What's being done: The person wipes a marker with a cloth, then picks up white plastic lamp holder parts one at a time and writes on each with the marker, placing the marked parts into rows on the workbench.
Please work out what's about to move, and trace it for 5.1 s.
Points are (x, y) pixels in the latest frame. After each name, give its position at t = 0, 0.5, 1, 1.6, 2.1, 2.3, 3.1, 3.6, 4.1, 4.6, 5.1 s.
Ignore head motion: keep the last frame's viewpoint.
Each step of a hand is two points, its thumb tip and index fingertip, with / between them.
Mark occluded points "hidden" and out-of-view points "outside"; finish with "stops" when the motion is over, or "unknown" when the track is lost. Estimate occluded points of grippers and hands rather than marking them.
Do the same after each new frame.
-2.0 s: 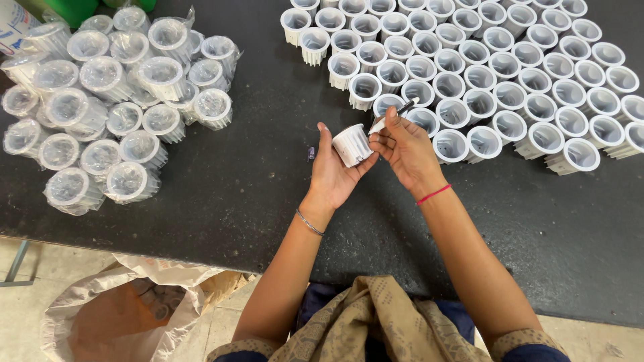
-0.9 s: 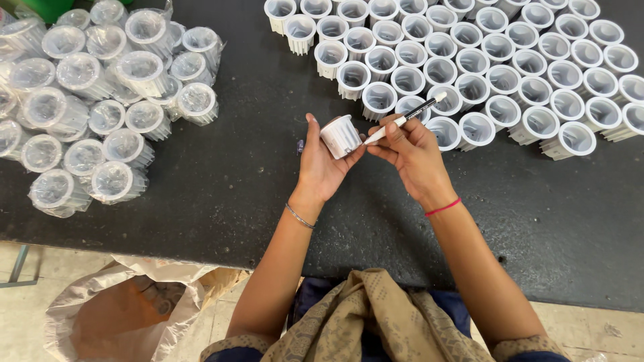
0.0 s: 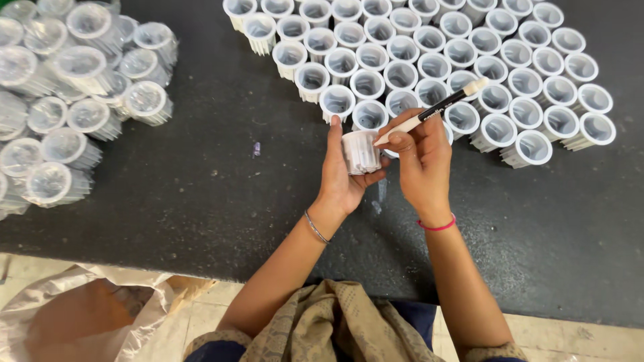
black and white marker pen: (430, 113) (414, 132) (413, 133) (406, 136) (398, 138) (396, 140) (384, 142) (396, 144) (379, 143) (382, 147) (427, 123)
left hand: (330, 121)/(375, 137) (332, 126)/(374, 141) (336, 124)/(374, 137) (336, 125)/(375, 134) (336, 125)/(372, 134) (335, 126)/(371, 135) (330, 126)/(366, 134) stops
right hand: (394, 130)/(398, 121) (388, 143)/(386, 139) (392, 143)/(386, 139) (387, 142)/(381, 140) (382, 144)/(377, 142) (380, 145)/(376, 142) (375, 145)/(368, 141) (375, 146)/(371, 144) (374, 149)/(366, 144) (368, 149)/(364, 144) (392, 127)/(398, 122)

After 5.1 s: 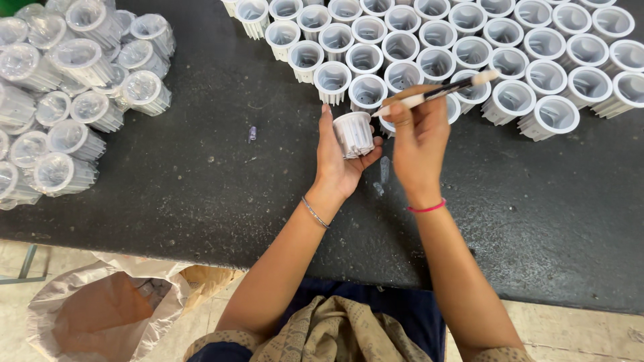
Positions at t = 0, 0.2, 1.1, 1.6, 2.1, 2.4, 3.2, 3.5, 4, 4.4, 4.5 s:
white ribbed plastic lamp holder: (354, 135) (354, 135) (338, 132) (343, 135) (318, 141) (321, 144) (358, 143) (363, 143) (367, 145) stops
black and white marker pen: (434, 95) (444, 91) (474, 86) (398, 113) (350, 125) (353, 120) (427, 111) (430, 110) (417, 124) (410, 128) (409, 128)
left hand: (322, 107)/(366, 117) (321, 107)/(367, 117) (303, 105)/(350, 111) (309, 109)/(349, 115) (292, 114)/(333, 116) (296, 119)/(336, 117) (324, 117)/(370, 124) (330, 118)/(375, 125) (337, 120)/(377, 126) stops
right hand: (395, 102)/(401, 96) (419, 92)/(416, 94) (450, 87)/(447, 86) (365, 128)/(370, 118) (332, 145)/(341, 135) (340, 145)/(345, 127) (393, 129)/(396, 120) (396, 129)/(399, 122) (392, 137)/(391, 132) stops

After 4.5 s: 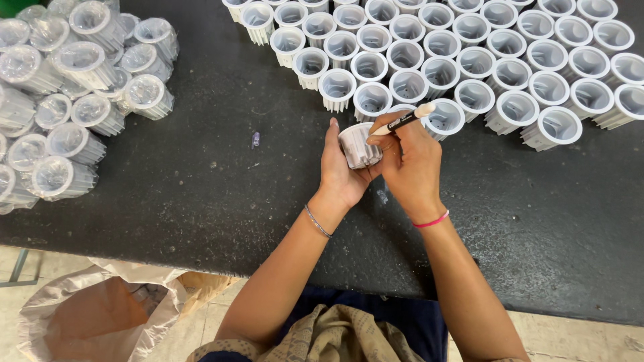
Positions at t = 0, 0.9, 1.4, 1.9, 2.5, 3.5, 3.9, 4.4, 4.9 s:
white ribbed plastic lamp holder: (359, 146) (359, 148) (358, 149) (359, 145) (356, 144) (343, 131) (345, 133) (335, 132) (335, 132)
black and white marker pen: (401, 123) (395, 125) (392, 127) (395, 130) (390, 134) (408, 113) (409, 111) (412, 114) (422, 111)
left hand: (330, 120)/(371, 124) (330, 122)/(369, 126) (331, 122)/(370, 125) (332, 120)/(371, 123) (330, 119)/(368, 123) (352, 109)/(342, 110) (377, 141)/(335, 98) (359, 133)/(341, 100) (369, 124)/(366, 114)
right hand: (386, 137)/(378, 127) (385, 137)/(376, 127) (387, 142)/(375, 131) (384, 140)/(374, 130) (384, 141)/(373, 134) (425, 105)/(405, 109) (410, 113)/(394, 112) (404, 116)/(393, 115) (408, 114)/(400, 112)

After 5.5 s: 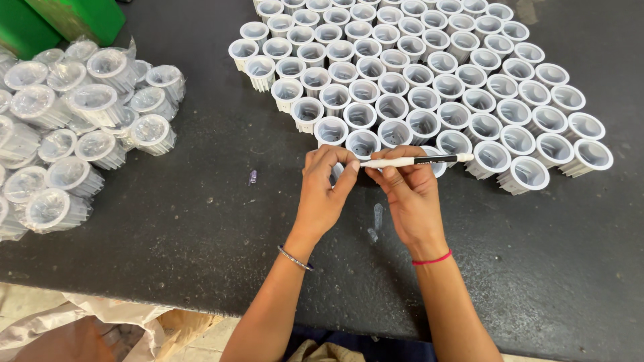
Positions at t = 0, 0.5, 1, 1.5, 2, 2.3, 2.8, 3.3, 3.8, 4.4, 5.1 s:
left hand: (357, 166)/(353, 167) (366, 169)/(362, 158) (365, 168)/(362, 161) (360, 169)/(354, 161) (364, 169)/(361, 157) (366, 168)/(362, 158) (360, 170)/(355, 164) (359, 170)/(354, 163) (323, 152)/(328, 156) (321, 142)/(319, 143) (315, 139)/(316, 144)
right hand: (387, 166)/(390, 157) (400, 159)/(396, 153) (397, 159)/(392, 154) (392, 164)/(393, 156) (397, 162)/(393, 156) (399, 160)/(392, 157) (392, 165)/(389, 158) (393, 164)/(387, 159) (403, 158)/(390, 158) stops

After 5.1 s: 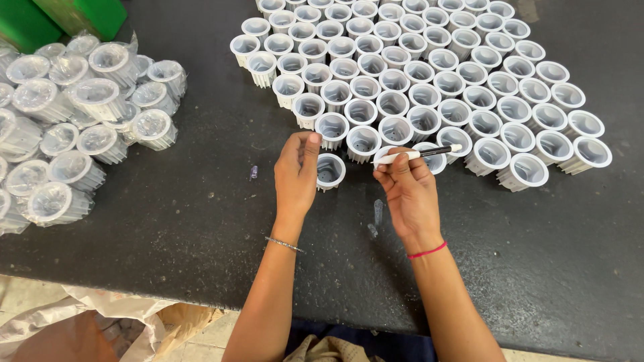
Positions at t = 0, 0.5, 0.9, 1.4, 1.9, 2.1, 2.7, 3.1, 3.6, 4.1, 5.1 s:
white ribbed plastic lamp holder: (328, 172) (328, 172) (326, 171) (323, 161) (336, 158) (344, 164) (355, 177) (357, 177) (353, 177) (345, 163) (350, 173)
black and white marker pen: (418, 154) (422, 156) (413, 153) (408, 154) (418, 153) (421, 152) (425, 131) (425, 145) (406, 152) (427, 143) (401, 157)
left hand: (315, 135)/(316, 141) (320, 138)/(316, 142) (346, 177)/(314, 140) (338, 177)/(321, 144) (326, 140)/(338, 140) (332, 142)/(352, 145) (319, 145)/(358, 158) (328, 145)/(366, 158) (326, 145)/(358, 157) (321, 146)/(345, 149) (334, 149)/(352, 153)
right hand: (404, 155)/(391, 155) (408, 155)/(397, 161) (400, 154)/(390, 154) (405, 151)/(388, 150) (403, 155)/(395, 153) (405, 154)/(398, 153) (396, 141)/(395, 135) (393, 153)/(393, 148) (379, 162)/(378, 158) (396, 148)/(397, 143) (369, 167)/(373, 159)

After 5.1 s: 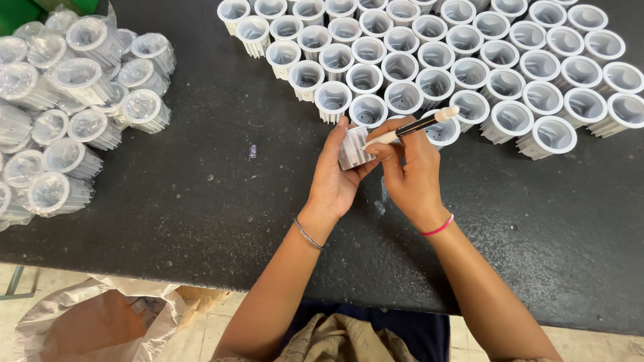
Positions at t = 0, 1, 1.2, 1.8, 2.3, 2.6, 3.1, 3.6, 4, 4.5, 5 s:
black and white marker pen: (411, 128) (399, 128) (398, 131) (392, 135) (390, 136) (390, 138) (392, 137) (390, 137) (394, 136) (393, 130) (389, 131)
left hand: (338, 123)/(357, 126) (345, 126)/(367, 127) (347, 127)/(369, 129) stops
right hand: (376, 141)/(380, 132) (382, 144)/(378, 135) (380, 146)/(378, 137) (375, 147)/(375, 139) (374, 148)/(373, 139) (378, 150)/(374, 141) (378, 150)/(375, 141) (383, 150)/(375, 141) (373, 147)/(376, 140) (365, 145)/(377, 136) (361, 145)/(377, 137)

